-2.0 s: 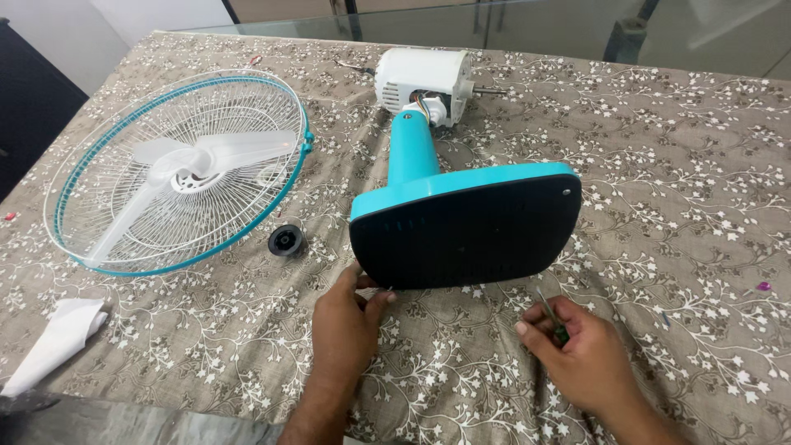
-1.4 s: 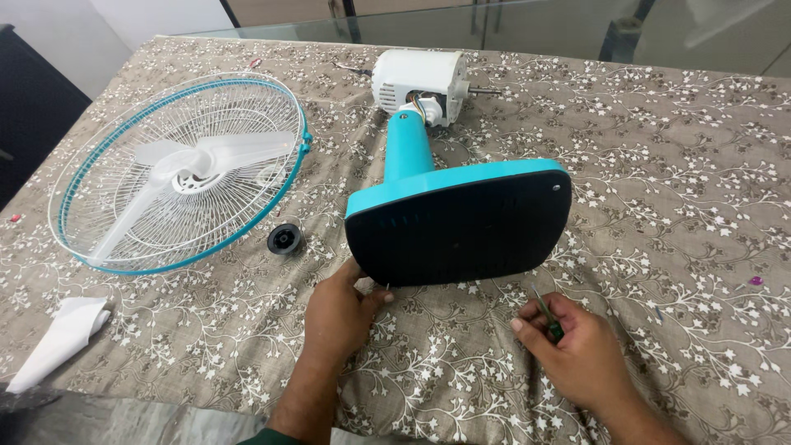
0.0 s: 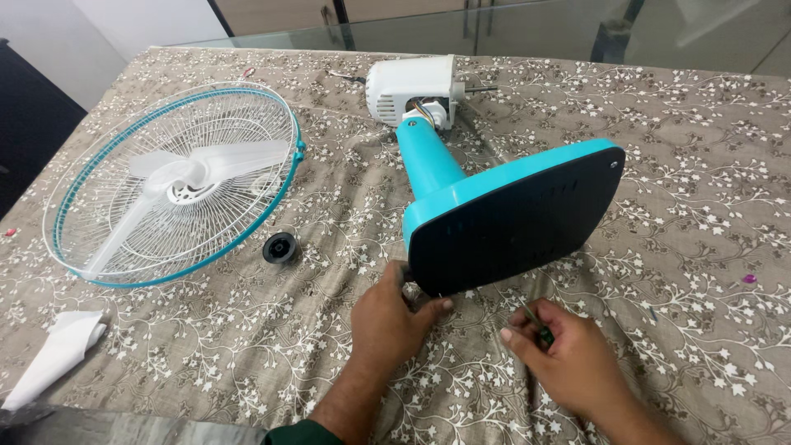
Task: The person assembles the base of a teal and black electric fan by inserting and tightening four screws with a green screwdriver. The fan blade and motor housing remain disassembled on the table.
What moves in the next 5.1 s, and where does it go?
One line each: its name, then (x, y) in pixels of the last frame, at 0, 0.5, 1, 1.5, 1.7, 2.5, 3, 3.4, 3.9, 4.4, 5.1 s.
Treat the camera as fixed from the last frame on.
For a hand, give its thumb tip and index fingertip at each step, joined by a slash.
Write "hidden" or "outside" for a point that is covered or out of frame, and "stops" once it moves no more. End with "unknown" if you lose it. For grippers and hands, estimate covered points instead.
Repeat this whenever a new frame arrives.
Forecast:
green screwdriver: (540, 329) (482, 345) (471, 341) (470, 342) (464, 336) (462, 341) (461, 343) (462, 341) (462, 339) (461, 340) (469, 335)
left hand: (452, 306)/(414, 277) (447, 309)/(411, 278) (440, 304)/(414, 274) (437, 302)/(414, 274) (437, 303)/(414, 269) (440, 302)/(417, 273) (441, 306)/(417, 269) (441, 305)/(417, 270) (441, 306)/(417, 269) (439, 302)/(420, 270) (445, 307)/(414, 262)
right hand: (501, 333)/(518, 333) (479, 358)/(479, 328) (470, 351)/(468, 329) (471, 348)/(462, 327) (462, 339)/(456, 339) (466, 335)/(450, 339) (461, 335)/(446, 341) (464, 338)/(448, 342) (451, 339)/(450, 344) (460, 330)/(444, 340) (461, 344)/(460, 335)

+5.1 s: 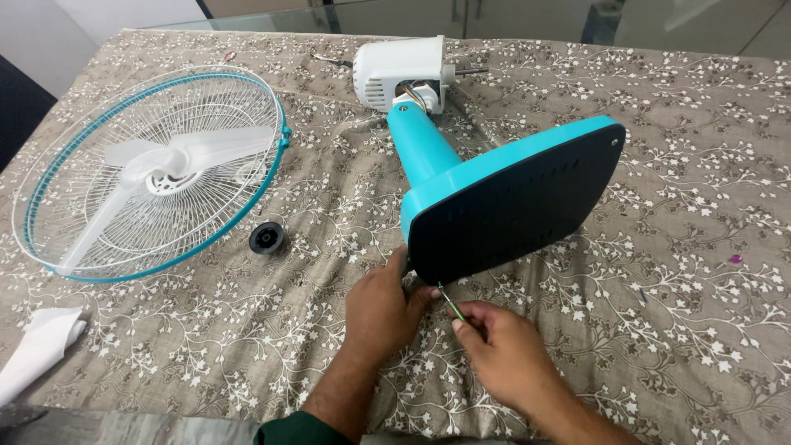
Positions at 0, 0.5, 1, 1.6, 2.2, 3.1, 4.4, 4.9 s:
green screwdriver: (462, 319) (463, 314) (460, 314) (468, 320) (548, 265) (463, 283) (641, 225) (483, 228)
small silver screw: (439, 286) (441, 286) (441, 286) (440, 285) (438, 286) hidden hidden (443, 225)
left hand: (438, 292)/(406, 248) (441, 294)/(406, 249) (441, 294)/(405, 253) (437, 290)/(411, 256) (437, 291)/(412, 245) (433, 295)/(412, 249) (454, 221)/(418, 176) (440, 226)/(418, 173)
right hand: (455, 328)/(454, 320) (459, 316)/(461, 312) (454, 321)/(457, 325) (463, 306)/(448, 318) (520, 266)/(521, 276) (440, 298)/(446, 304) (608, 213)/(607, 213) (446, 233)/(457, 236)

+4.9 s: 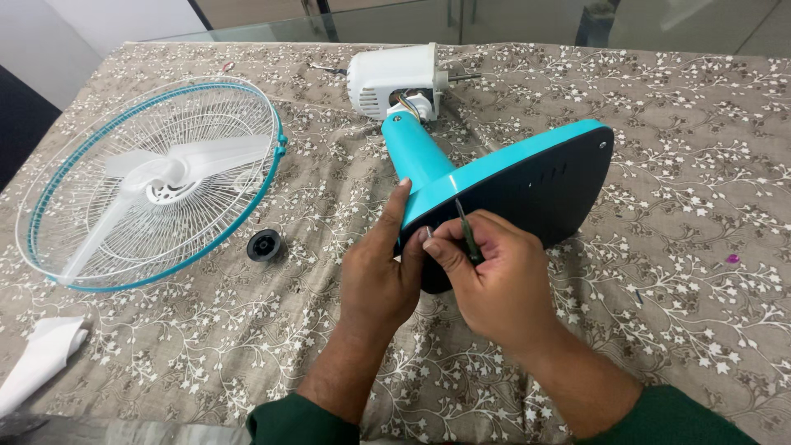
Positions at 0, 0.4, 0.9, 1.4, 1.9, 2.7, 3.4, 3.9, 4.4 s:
teal and black fan body: (480, 183) (478, 182) (473, 183) (476, 184) (480, 183) (474, 183) (469, 197) (460, 209) (460, 209)
green screwdriver: (468, 234) (455, 234) (442, 231) (440, 230) (437, 233) (459, 252) (440, 264) stops
small silver screw: (429, 231) (422, 230) (416, 231) (420, 233) (418, 236) (416, 234) (417, 241) (413, 248) (414, 249)
left hand: (428, 232)/(404, 179) (409, 228)/(406, 181) (404, 224)/(406, 184) (404, 225)/(409, 189) (405, 232)/(408, 193) (408, 239)/(396, 188) (411, 243)/(399, 198) (406, 250)/(397, 207) (407, 248)/(398, 207)
right hand: (431, 240)/(444, 242) (422, 238)/(438, 235) (411, 237)/(433, 240) (416, 236)/(440, 241) (408, 237)/(434, 244) (446, 265)/(449, 266) (448, 280)/(439, 246) (452, 291)/(436, 256) (447, 284)/(471, 276)

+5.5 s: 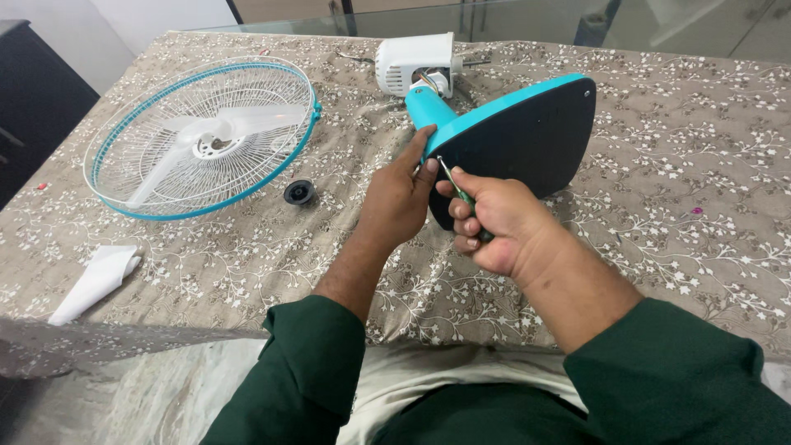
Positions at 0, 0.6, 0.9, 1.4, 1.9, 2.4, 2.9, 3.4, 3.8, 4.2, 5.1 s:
green screwdriver: (465, 198) (471, 203) (469, 195) (460, 178) (469, 185) (477, 192) (462, 170) (459, 172) (472, 193) (476, 201) (465, 198)
left hand: (434, 162)/(431, 125) (453, 164)/(457, 187) (454, 160)/(458, 182) (434, 160)/(424, 172) (439, 156)/(424, 131) (438, 155)/(425, 132) (441, 159)/(426, 131) (440, 162)/(425, 133) (441, 167)/(426, 132) (442, 166)/(427, 135) (441, 151)/(430, 143)
right hand: (457, 172)/(446, 192) (475, 183)/(465, 185) (466, 206)/(468, 181) (468, 185)/(470, 182) (462, 188)/(469, 185) (477, 175)/(462, 189) (473, 175)/(469, 195) (462, 179)/(470, 187) (465, 169)/(449, 179) (462, 174)/(460, 187) (452, 200)/(454, 180)

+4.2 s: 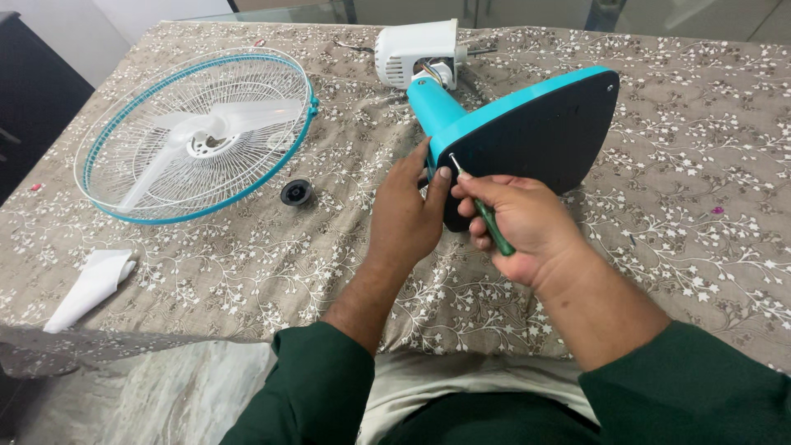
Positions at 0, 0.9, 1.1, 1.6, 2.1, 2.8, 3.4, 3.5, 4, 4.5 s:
green screwdriver: (482, 209) (469, 206) (464, 183) (468, 178) (480, 176) (471, 195) (486, 172) (477, 165) (473, 176) (486, 187)
left hand: (445, 172)/(429, 138) (444, 155)/(432, 145) (442, 157)/(429, 144) (436, 179)/(429, 141) (454, 179)/(430, 146) (453, 180)/(432, 153) (450, 181)/(428, 147) (450, 181)/(428, 147) (452, 184)/(437, 123) (453, 185)/(431, 118)
right hand: (467, 180)/(464, 194) (456, 210)/(458, 188) (472, 207)/(464, 177) (478, 177)/(468, 180) (476, 180)/(483, 168) (469, 185)/(471, 190) (494, 180)/(488, 169) (488, 180)/(483, 168) (473, 181)/(477, 176) (491, 181)/(487, 183)

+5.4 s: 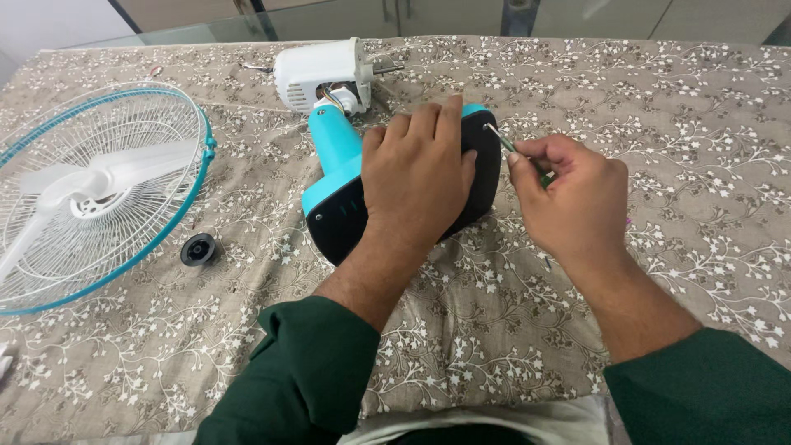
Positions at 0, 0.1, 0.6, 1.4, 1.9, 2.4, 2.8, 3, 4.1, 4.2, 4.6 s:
teal and black fan body: (381, 161) (381, 160) (378, 158) (370, 159) (373, 159) (373, 156) (374, 155) (374, 156) (371, 163) (369, 166) (364, 183)
green screwdriver: (519, 155) (518, 154) (511, 155) (500, 155) (518, 160) (512, 154) (512, 179) (504, 162) (500, 177) (488, 195) (426, 257)
left hand: (471, 156)/(452, 95) (471, 158)/(453, 97) (468, 154)/(453, 99) (461, 150)/(447, 99) (461, 151)/(447, 99) (461, 146)/(450, 96) (464, 150)/(453, 98) (465, 150)/(453, 96) (461, 166)/(450, 99) (458, 181)/(455, 112) (356, 268)/(344, 251)
right hand: (515, 155)/(520, 145) (514, 153)/(517, 144) (509, 155)/(516, 146) (505, 151)/(500, 160) (507, 155)/(515, 151) (507, 156)/(514, 156) (511, 155)/(497, 167) (515, 162)/(508, 168) (500, 165)/(490, 173) (492, 184)/(483, 193) (428, 265)/(423, 262)

